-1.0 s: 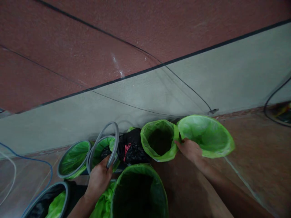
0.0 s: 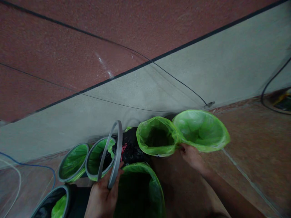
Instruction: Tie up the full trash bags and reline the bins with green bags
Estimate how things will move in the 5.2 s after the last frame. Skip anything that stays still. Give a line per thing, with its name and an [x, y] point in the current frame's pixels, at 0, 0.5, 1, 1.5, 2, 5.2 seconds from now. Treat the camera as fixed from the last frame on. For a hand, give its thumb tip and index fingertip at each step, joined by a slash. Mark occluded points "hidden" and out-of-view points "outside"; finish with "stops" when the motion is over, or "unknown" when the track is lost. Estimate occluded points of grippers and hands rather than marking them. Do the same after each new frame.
gray plastic bin rim ring: [111, 154] [109, 152] [107, 155] [108, 156] [133, 183] [145, 202]
left hand: [120, 174]/[121, 163] [117, 173]/[119, 163] [115, 177]/[118, 166] [115, 179]/[118, 167] outside unknown
right hand: [182, 150]/[178, 150] [180, 156]/[177, 159] [157, 161]/[155, 161] [166, 169]/[156, 163] [151, 147]/[149, 150] [161, 184]/[160, 168]

